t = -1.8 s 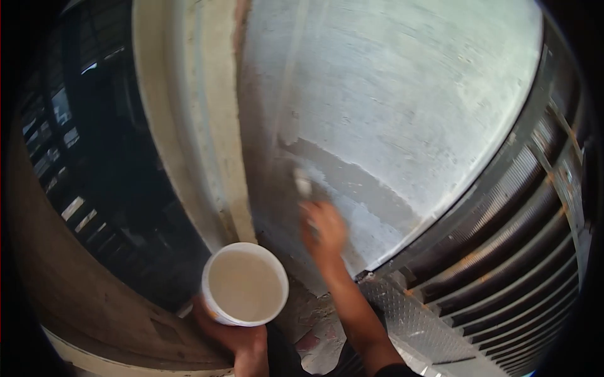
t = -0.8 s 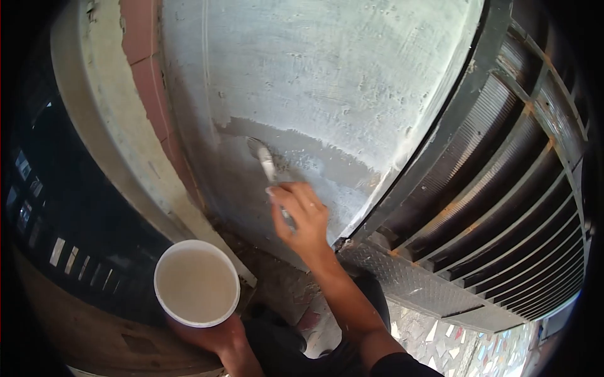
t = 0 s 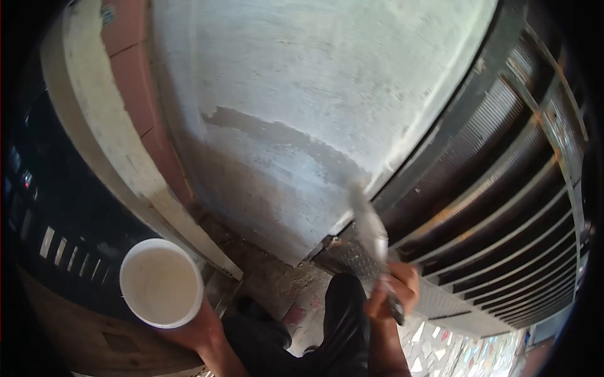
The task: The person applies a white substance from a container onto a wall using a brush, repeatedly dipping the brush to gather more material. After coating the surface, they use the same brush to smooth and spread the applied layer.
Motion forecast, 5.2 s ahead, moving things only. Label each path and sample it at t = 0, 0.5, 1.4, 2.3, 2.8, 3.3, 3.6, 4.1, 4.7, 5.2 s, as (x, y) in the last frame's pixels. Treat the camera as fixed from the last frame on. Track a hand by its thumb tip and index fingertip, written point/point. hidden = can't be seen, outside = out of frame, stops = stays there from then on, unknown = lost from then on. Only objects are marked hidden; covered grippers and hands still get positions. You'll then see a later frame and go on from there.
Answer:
paint brush: (376, 243) (392, 245) (403, 245) (390, 243) (373, 216) (421, 187) (332, 239) (340, 255) (345, 251) (308, 260)
right hand: (371, 272)/(378, 270) (403, 281)/(404, 277) (409, 283)/(417, 278) (384, 277)/(392, 274) (368, 264)/(368, 260) (414, 235)/(425, 234) (353, 269)/(339, 265) (354, 282)/(343, 278) (359, 278)/(352, 265) (325, 289)/(308, 278)

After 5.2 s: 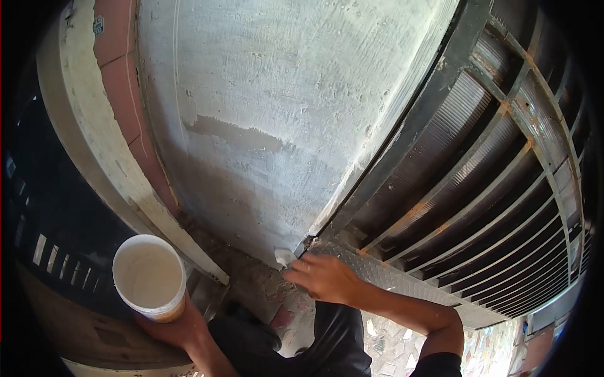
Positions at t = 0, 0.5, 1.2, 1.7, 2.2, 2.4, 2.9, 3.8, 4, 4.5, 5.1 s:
white paint tub with orange label: (150, 277) (148, 278) (153, 275) (179, 275) (180, 272) (179, 270) (174, 268) (168, 266) (171, 264) (173, 266) (176, 272)
paint brush: (288, 259) (298, 252) (296, 278) (261, 271) (192, 266) (189, 258) (180, 248) (261, 177) (232, 162) (218, 153) (224, 168)
left hand: (134, 305)/(131, 280) (131, 307)/(130, 281) (134, 307)/(133, 281) (143, 293)/(153, 266) (146, 284)/(160, 259) (143, 285)/(156, 259) (140, 286)/(151, 261) (137, 294)/(145, 266) (138, 296)/(144, 266) stops
right hand: (306, 286)/(289, 276) (316, 284)/(301, 277) (302, 293)/(294, 285) (299, 268)/(305, 240) (190, 277)/(185, 259) (186, 270)/(179, 253) (178, 250)/(173, 236) (309, 176)/(300, 171) (253, 175)/(262, 161) (227, 184)/(215, 174) (229, 195)/(222, 186)

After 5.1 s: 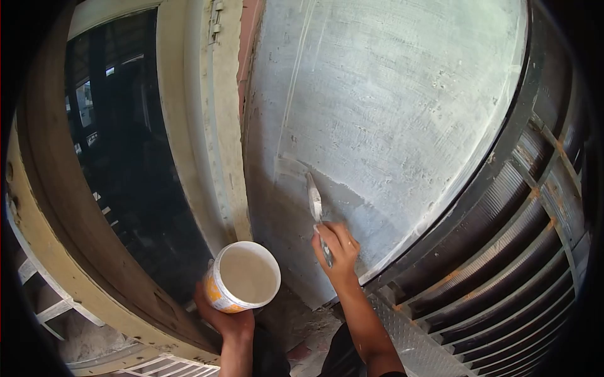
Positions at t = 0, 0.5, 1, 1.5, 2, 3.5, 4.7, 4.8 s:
white paint tub with orange label: (243, 277) (245, 282) (243, 286) (241, 284) (238, 283) (228, 280) (239, 277) (239, 277)
paint brush: (316, 209) (348, 222) (345, 215) (310, 202) (329, 219) (341, 212) (272, 192) (291, 145)
right hand: (313, 231)/(313, 222) (345, 244)/(346, 238) (343, 230)/(345, 221) (315, 220)/(316, 210) (327, 239)/(330, 233) (339, 238)/(343, 229) (283, 205)/(274, 191) (299, 165)/(290, 146)

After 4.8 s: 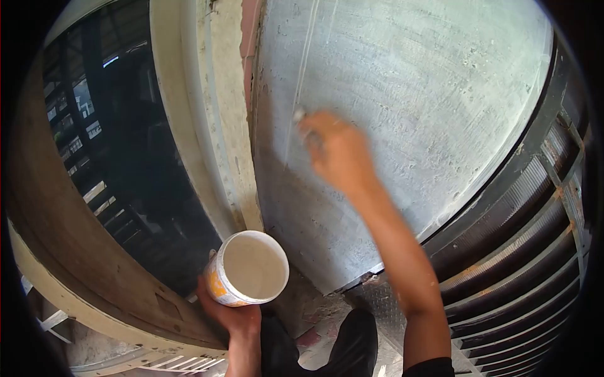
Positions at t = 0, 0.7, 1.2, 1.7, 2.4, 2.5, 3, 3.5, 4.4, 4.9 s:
white paint tub with orange label: (248, 269) (250, 270) (250, 270) (246, 269) (237, 267) (235, 266) (230, 264) (228, 262) (238, 263) (244, 260)
paint brush: (304, 124) (326, 88) (335, 138) (372, 160) (387, 209) (350, 256) (377, 256) (361, 230) (290, 158) (293, 155)
right hand: (313, 146)/(303, 125) (331, 124)/(324, 98) (336, 182)/(326, 157) (371, 201)/(367, 175) (385, 250)/(383, 237) (357, 285)/(350, 276) (383, 292)/(374, 282) (365, 260)/(356, 249) (302, 171)/(292, 155) (299, 171)/(289, 164)

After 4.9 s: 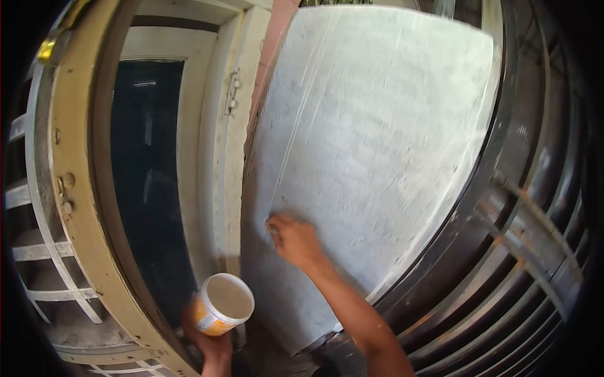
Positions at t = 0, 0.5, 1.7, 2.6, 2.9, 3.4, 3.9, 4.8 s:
paint brush: (271, 227) (315, 309) (319, 305) (362, 308) (324, 342) (338, 334) (342, 322) (286, 346)
right hand: (274, 240)/(267, 234) (314, 313)/(309, 306) (326, 327)/(322, 321) (361, 332)/(360, 320) (334, 356)/(325, 346) (338, 359)/(335, 352) (342, 347)/(336, 338) (287, 354)/(286, 347)

